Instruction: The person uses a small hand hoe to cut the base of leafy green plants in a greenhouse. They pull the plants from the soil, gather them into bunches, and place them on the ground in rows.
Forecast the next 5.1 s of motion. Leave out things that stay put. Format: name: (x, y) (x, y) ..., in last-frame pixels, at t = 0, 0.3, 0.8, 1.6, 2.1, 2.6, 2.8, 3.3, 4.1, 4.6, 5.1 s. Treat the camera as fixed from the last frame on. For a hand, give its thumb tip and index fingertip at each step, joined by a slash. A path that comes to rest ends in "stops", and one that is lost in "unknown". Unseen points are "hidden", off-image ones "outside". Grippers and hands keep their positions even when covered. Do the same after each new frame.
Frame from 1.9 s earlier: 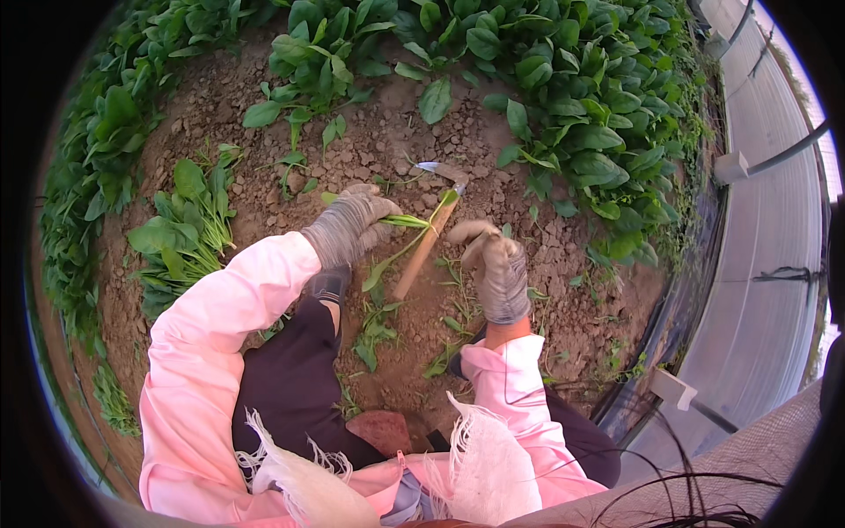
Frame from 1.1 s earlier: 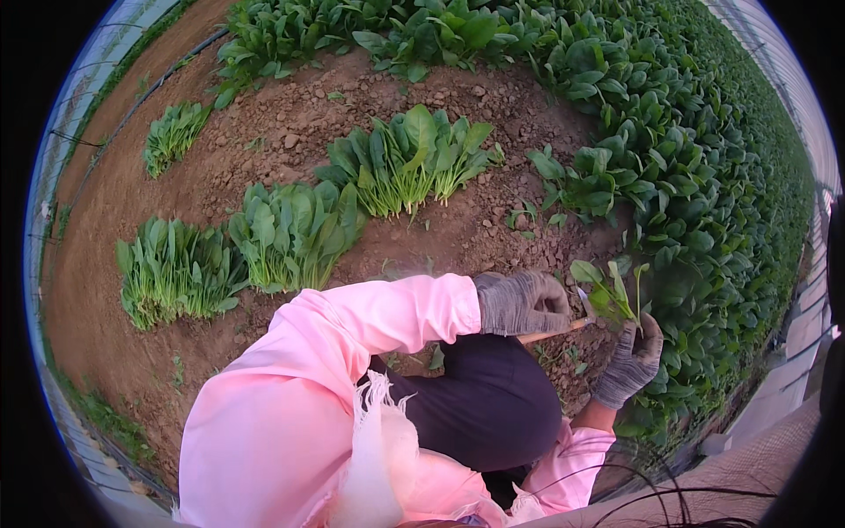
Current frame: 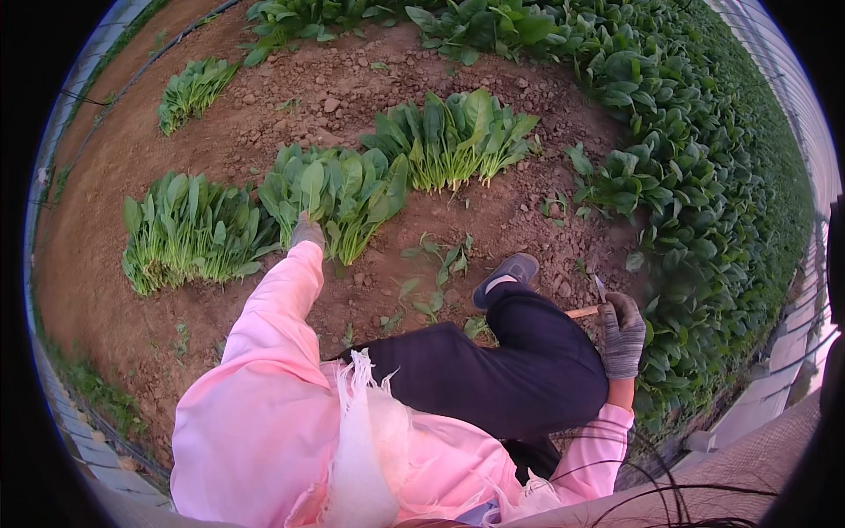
small hand hoe with wooden handle: (588, 312) (588, 312) (588, 312) (598, 299) (622, 284) (621, 250) (624, 237) (626, 216) (607, 221) (603, 215) (604, 237)
bunch of spinach plants: (617, 182) (617, 182) (617, 182) (617, 182) (617, 182) (598, 152) (609, 154) (608, 151) (603, 149) (598, 147) (595, 148)
left hand: (315, 220)/(304, 211) (325, 227)/(302, 204) (444, 184)/(455, 160) (588, 190)/(589, 186) (600, 234)/(599, 227) (598, 176)/(606, 172) (605, 179)/(612, 176) (599, 178)/(614, 178) (597, 176)/(598, 173) stops
right hand: (606, 304)/(606, 298) (608, 303)/(610, 294) (541, 333)/(547, 336) (562, 299)/(557, 305) (588, 286)/(584, 289) (591, 251)/(586, 255) (595, 235)/(592, 238) (599, 215)/(600, 220) (581, 223)/(580, 228) (580, 213)/(578, 218) (581, 240)/(578, 245)

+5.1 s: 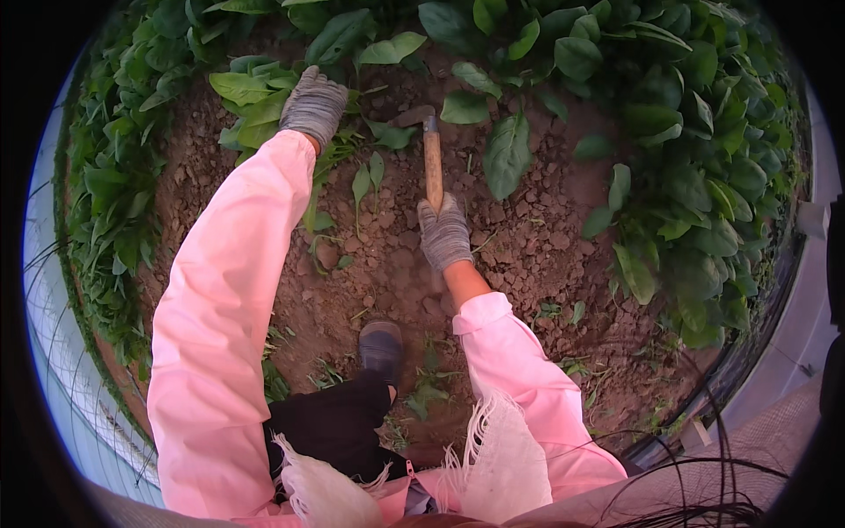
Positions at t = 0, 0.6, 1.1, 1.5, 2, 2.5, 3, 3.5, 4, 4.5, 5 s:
small hand hoe with wooden handle: (433, 172) (403, 127) (402, 137) (398, 145) (402, 170) (423, 197) (470, 256) (465, 360) hidden hidden hidden
bunch of spinach plants: (271, 108) (271, 116) (267, 124) (269, 139) (269, 141) (277, 143) (294, 149) (260, 446) outside outside outside
left hand: (326, 103)/(334, 90) (321, 109)/(328, 98) (319, 119)/(327, 103) (315, 142)/(328, 102) (305, 145)/(319, 109) (304, 161)/(316, 119) (304, 168)/(307, 134) (273, 412)/(198, 348) outside outside outside
right hand: (422, 200)/(432, 199) (387, 152)/(399, 150) (392, 170)/(404, 164) (395, 175)/(409, 168) (397, 200)/(410, 195) (420, 231)/(433, 226) (458, 287)/(463, 279) (505, 353)/(508, 331) outside outside outside

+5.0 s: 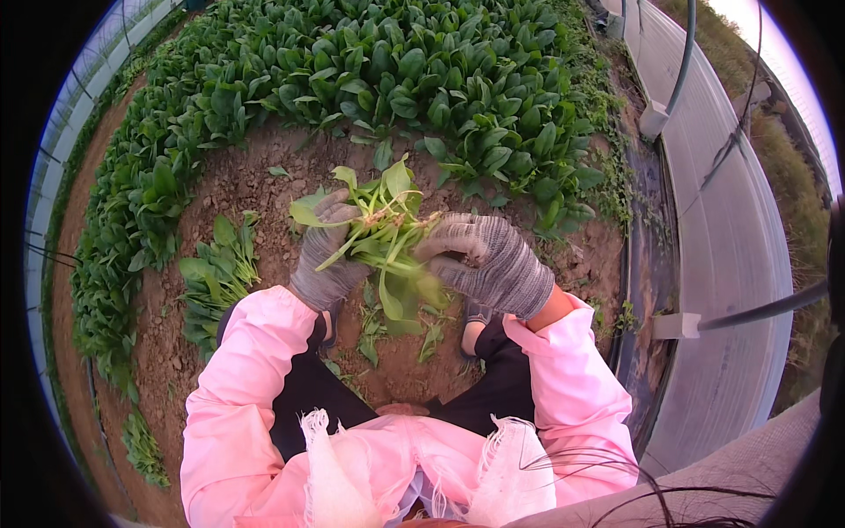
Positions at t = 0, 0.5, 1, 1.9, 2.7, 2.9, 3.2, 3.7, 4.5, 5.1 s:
bunch of spinach plants: (380, 238) (383, 245) (385, 253) (381, 244) (393, 258) (384, 251) (370, 241) (395, 256) (402, 276) (386, 299)
single spinach leaf with stem: hidden hidden hidden hidden (389, 195) (451, 342) hidden hidden hidden hidden
left hand: (387, 253)/(377, 222) (381, 260)/(367, 228) (385, 270)/(377, 226) (386, 265)/(385, 229) (395, 281)/(397, 242) (382, 270)/(384, 236) (373, 262)/(381, 237) (390, 267)/(389, 235) (399, 288)/(415, 240) (374, 302)/(399, 264)
right hand: (431, 272)/(421, 248) (437, 247)/(432, 206) (415, 248)/(412, 228) (432, 230)/(432, 219) (437, 223)/(440, 208) (499, 309)/(494, 288) (435, 256)/(445, 237) (429, 246)/(443, 240) (506, 184)/(502, 164) (419, 284)/(416, 242)

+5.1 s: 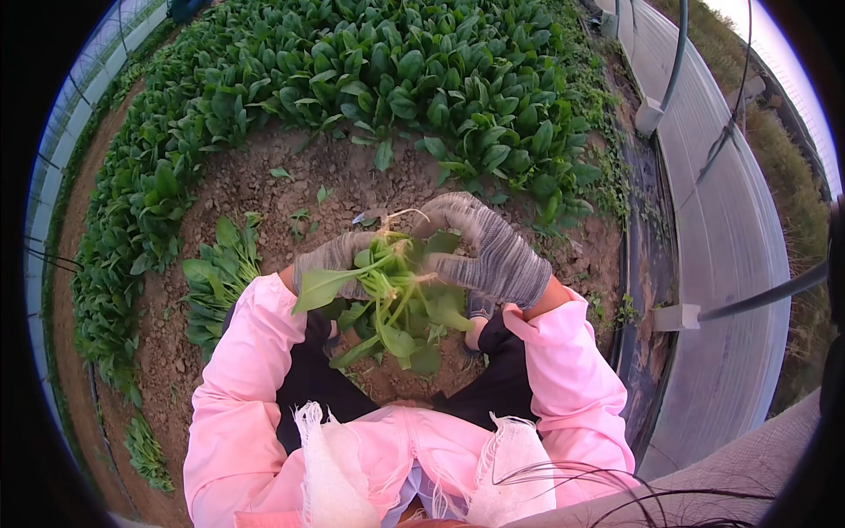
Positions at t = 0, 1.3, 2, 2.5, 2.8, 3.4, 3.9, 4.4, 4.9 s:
bunch of spinach plants: (392, 290) (382, 284) (377, 271) (382, 276) (384, 277) (390, 256) (385, 233) (389, 222) (345, 206)
left hand: (380, 294)/(403, 257) (380, 295)/(398, 260) (380, 278)/(391, 244) (376, 286)/(395, 249) (383, 285)/(400, 250) (386, 266)/(381, 228) (385, 243)/(369, 208) (386, 233)/(364, 196) (334, 212)/(315, 164)
right hand: (425, 273)/(421, 233) (414, 288)/(415, 260) (496, 231)/(500, 216) (423, 257)/(428, 249) (421, 254)/(426, 249) (457, 229)/(456, 214) (425, 265)/(436, 235) (422, 229)/(429, 213) (445, 284)/(436, 262)

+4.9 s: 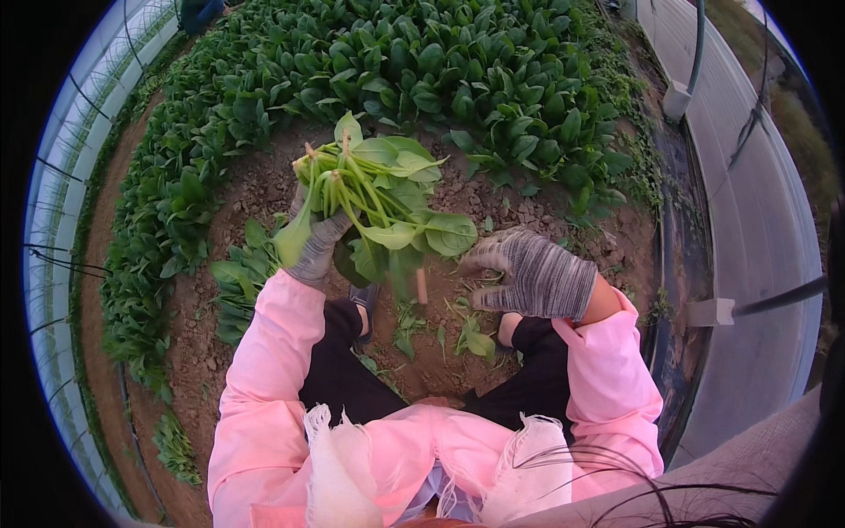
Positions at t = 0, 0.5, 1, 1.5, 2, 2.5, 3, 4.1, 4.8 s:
bunch of spinach plants: (370, 205) (379, 236) (395, 232) (406, 233) (405, 234) (393, 237) (392, 266) (391, 286) (427, 233)
left hand: (358, 211)/(337, 164) (344, 214)/(359, 188) (393, 248)/(383, 193) (413, 252)/(390, 204) (419, 269)/(394, 203) (367, 237)/(372, 187) (344, 220)/(385, 209) (347, 242)/(390, 226) (423, 230)/(412, 173)
right hand: (473, 283)/(464, 260) (475, 225)/(470, 202) (428, 270)/(432, 242) (431, 262)/(441, 240) (422, 270)/(439, 256) (473, 224)/(473, 214) (472, 227)/(475, 196) (455, 252)/(454, 222) (465, 220)/(469, 188)

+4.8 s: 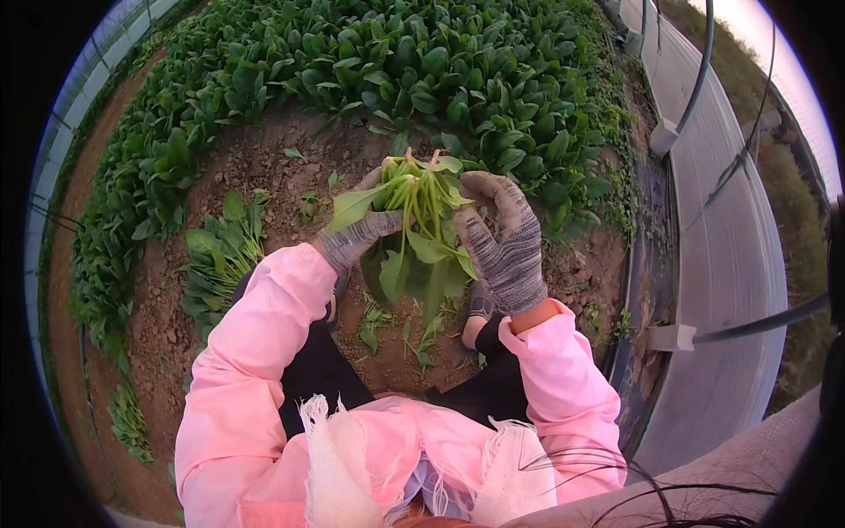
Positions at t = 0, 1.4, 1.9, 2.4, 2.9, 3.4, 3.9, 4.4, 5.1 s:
bunch of spinach plants: (416, 222) (447, 244) (385, 159) (289, 317) (279, 359) (256, 317) (248, 366) (176, 376) (224, 376)
left hand: (412, 219)/(406, 165) (449, 215)/(455, 199) (352, 343)/(410, 315) (245, 355)/(298, 334) (241, 396)/(295, 374) (219, 409)/(287, 404) (234, 400)/(250, 410) (200, 379)/(191, 382) (242, 400)/(236, 393)
right hand: (456, 213)/(463, 184) (450, 201)/(457, 164) (377, 152)/(389, 113) (310, 427)/(283, 430) (291, 446)/(272, 446) (240, 377)/(221, 369) (286, 446)/(269, 450) (279, 392)/(239, 378) (298, 359)/(270, 341)

